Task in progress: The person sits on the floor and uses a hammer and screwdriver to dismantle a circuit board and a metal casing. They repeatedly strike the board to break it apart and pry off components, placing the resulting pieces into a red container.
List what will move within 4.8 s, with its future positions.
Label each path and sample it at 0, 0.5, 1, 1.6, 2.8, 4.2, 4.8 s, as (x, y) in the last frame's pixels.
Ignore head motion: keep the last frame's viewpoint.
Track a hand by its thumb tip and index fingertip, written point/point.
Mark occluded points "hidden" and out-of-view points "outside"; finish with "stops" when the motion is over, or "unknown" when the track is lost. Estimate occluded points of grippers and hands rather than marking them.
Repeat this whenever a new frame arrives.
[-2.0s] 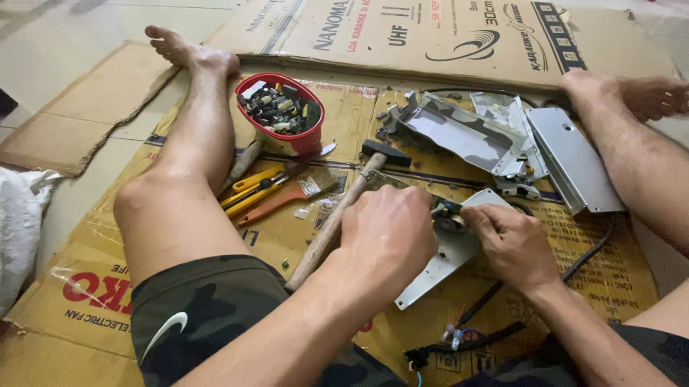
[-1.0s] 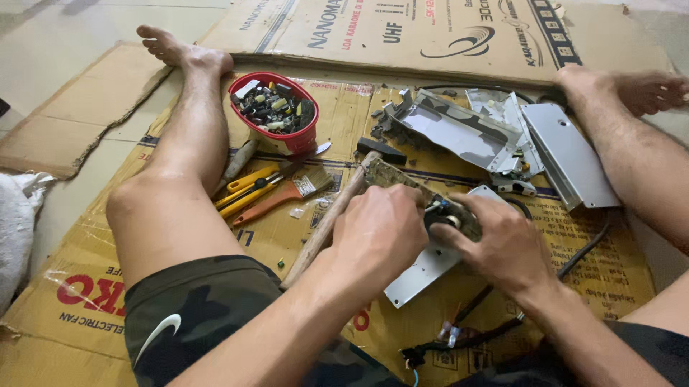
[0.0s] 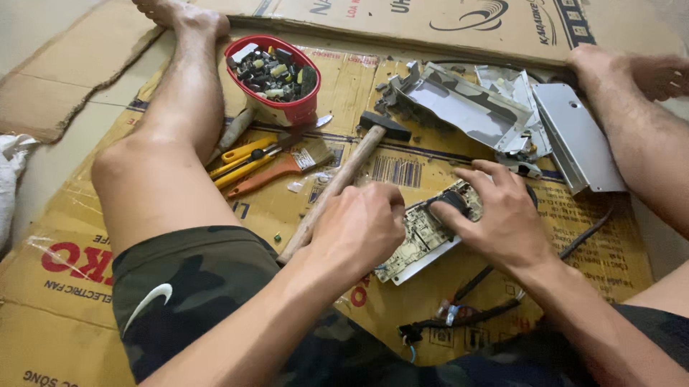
green and beige circuit board: (436, 227) (425, 242) (427, 247) (427, 247) (429, 236) (431, 238) (442, 232)
left hand: (398, 210)/(404, 221) (401, 209)/(400, 216) (390, 214)/(394, 224) (396, 204)/(389, 222) (418, 216)/(410, 223) (407, 206)/(412, 201) (422, 224)/(415, 226)
right hand: (436, 206)/(454, 171) (427, 223)/(441, 181) (431, 234)/(438, 183) (430, 232)/(439, 185) (432, 216)/(444, 186) (434, 217)/(444, 183) (440, 221)/(445, 186)

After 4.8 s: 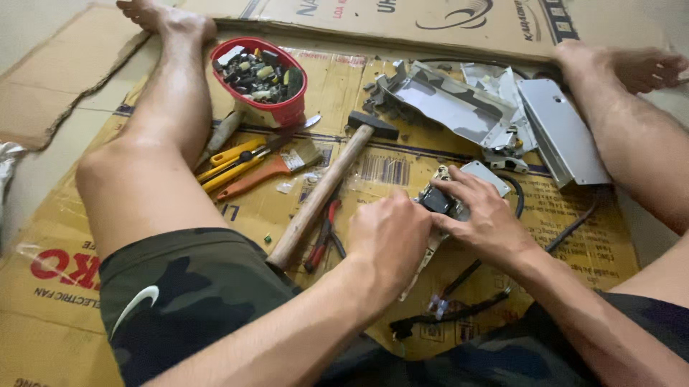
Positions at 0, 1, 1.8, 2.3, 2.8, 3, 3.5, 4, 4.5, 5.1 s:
green and beige circuit board: (431, 228) (418, 222) (416, 213) (411, 216) (416, 219) (414, 219) (418, 215) (417, 222) (422, 227) (423, 230)
wooden-handled screwdriver: hidden (356, 201) (353, 201) (354, 203) (361, 206) (361, 206) (351, 221) (340, 241) stops
left hand: (409, 220)/(403, 223) (351, 224)/(351, 216) (343, 210)/(347, 212) (345, 214)/(348, 216) (345, 215)/(347, 213) (346, 212)/(344, 212) (376, 218)/(371, 202) (363, 213)/(360, 197) (373, 208)/(372, 190) (368, 212)/(373, 195)
right hand: (427, 216)/(433, 182) (418, 194)/(433, 188) (422, 190)/(447, 193) (417, 191)/(424, 179) (428, 188)/(431, 190) (427, 186)/(434, 190) (430, 180)/(439, 190) (430, 194)/(432, 202) (436, 206)/(429, 214) (440, 211)/(443, 230)

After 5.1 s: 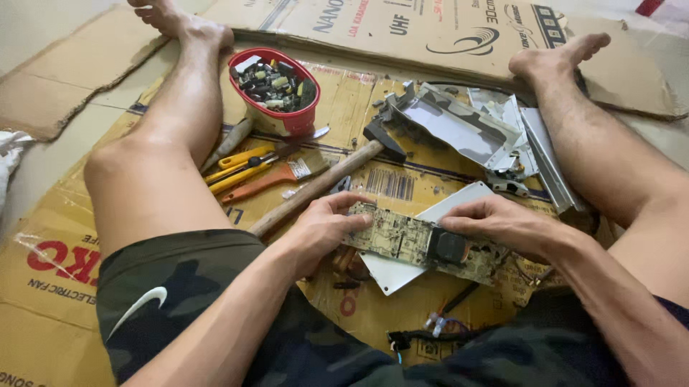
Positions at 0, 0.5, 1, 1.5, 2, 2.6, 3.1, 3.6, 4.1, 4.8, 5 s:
green and beige circuit board: (424, 242) (421, 239) (425, 237) (463, 219) (474, 210) (469, 210) (469, 209) (469, 209) (464, 203) (460, 202) (465, 192)
red-handled pliers: (337, 190) (337, 190) (337, 190) (334, 196) (331, 201) (333, 201) (331, 205) (318, 180) (361, 221) (343, 172) (386, 203)
small yellow and black transformer: hidden hidden hidden (481, 244) (458, 219) (452, 218) (451, 218) (452, 219) (447, 216) (448, 215) (447, 208)
left hand: (370, 220)/(376, 204) (371, 220)/(367, 202) (388, 180)/(384, 174) (386, 182)/(363, 163) (334, 220)/(315, 200) (337, 219)/(320, 200) (322, 216)/(319, 204) (305, 198)/(301, 173) (353, 241)/(340, 225) (346, 196)/(351, 179) (360, 228)/(364, 220)
right hand: (441, 224)/(443, 244) (441, 217)/(436, 236) (450, 212)/(427, 224) (454, 190)/(426, 220) (457, 169)/(463, 177) (456, 176)/(452, 192) (459, 175)/(456, 187) (460, 175)/(447, 197) (439, 185)/(448, 190) (462, 167)/(439, 183) (474, 158)/(448, 179)

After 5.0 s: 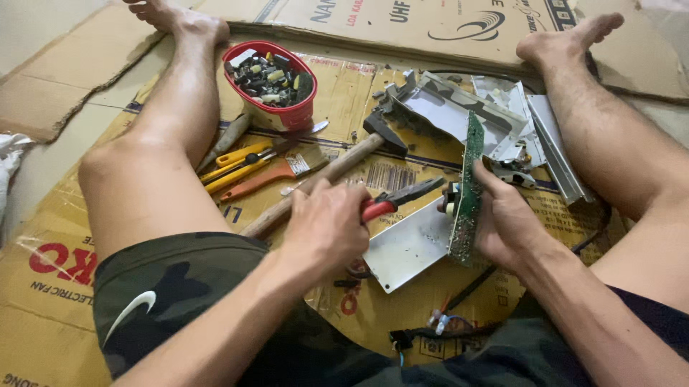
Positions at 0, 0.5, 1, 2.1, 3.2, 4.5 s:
green and beige circuit board: (467, 189) (482, 176) (485, 170) (483, 182) (481, 182) (495, 172)
red-handled pliers: (385, 203) (401, 214) (426, 226) (432, 221) (435, 246) (444, 237)
left hand: (359, 229)/(364, 221) (369, 248)/(375, 240) (407, 267)/(401, 261) (401, 234)/(399, 223) (455, 257)/(458, 277) (448, 270)/(434, 273)
right hand: (476, 155)/(451, 176) (489, 141)/(506, 170) (484, 149)/(514, 165) (485, 150)/(498, 178) (481, 156)/(480, 180) (497, 136)/(509, 152)

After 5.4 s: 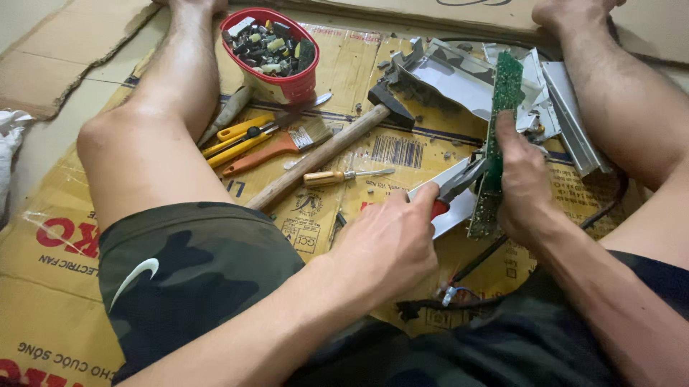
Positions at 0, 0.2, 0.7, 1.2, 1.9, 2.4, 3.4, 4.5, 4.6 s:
green and beige circuit board: (496, 146) (492, 148) (506, 131) (485, 149) (490, 135) (492, 140) (475, 182) (485, 155) (488, 155)
red-handled pliers: (444, 196) (439, 199) (440, 221) (435, 185) (436, 211) (432, 203) (429, 189) (401, 197) (399, 196)
small yellow and black transformer: hidden hidden hidden hidden hidden hidden (469, 202) (477, 181) hidden
left hand: (416, 235)/(424, 222) (416, 234)/(423, 218) (465, 236)/(450, 252) (395, 223)/(413, 205) (455, 241)/(437, 246) (427, 229)/(427, 232) (393, 211)/(414, 179) (406, 216)/(400, 223) (404, 219)/(403, 224)
right hand: (502, 108)/(507, 128) (495, 115)/(480, 137) (500, 112)/(510, 146) (498, 114)/(492, 129) (482, 117)/(485, 142) (498, 115)/(489, 142) (466, 135)/(443, 176) (464, 127)/(464, 150) (462, 131)/(465, 150)

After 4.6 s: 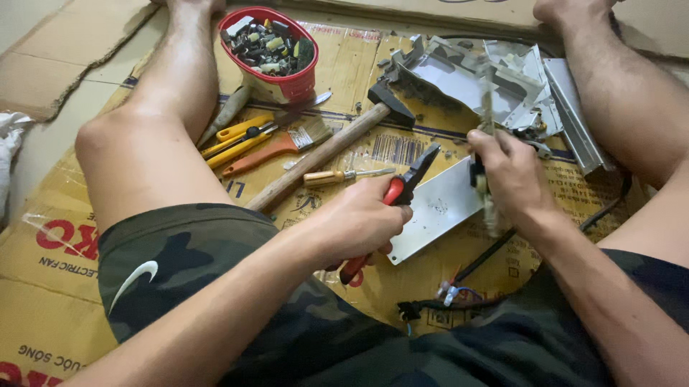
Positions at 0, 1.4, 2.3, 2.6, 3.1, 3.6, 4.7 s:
green and beige circuit board: (488, 153) (457, 190) (457, 190) (457, 190) (475, 192) (461, 150) (458, 160)
red-handled pliers: (398, 195) (323, 166) (319, 170) (317, 171) (333, 180) (345, 191) (338, 224)
left hand: (403, 219)/(402, 223) (315, 192)/(327, 177) (328, 184)/(320, 189) (326, 181)/(319, 185) (335, 193)/(325, 188) (356, 201)/(333, 197) (431, 132)/(414, 140)
right hand: (461, 129)/(465, 148) (495, 155)/(494, 141) (559, 83)/(560, 93) (461, 152)/(472, 125) (477, 164)/(477, 166) (461, 192)/(481, 135) (452, 187)/(468, 154)

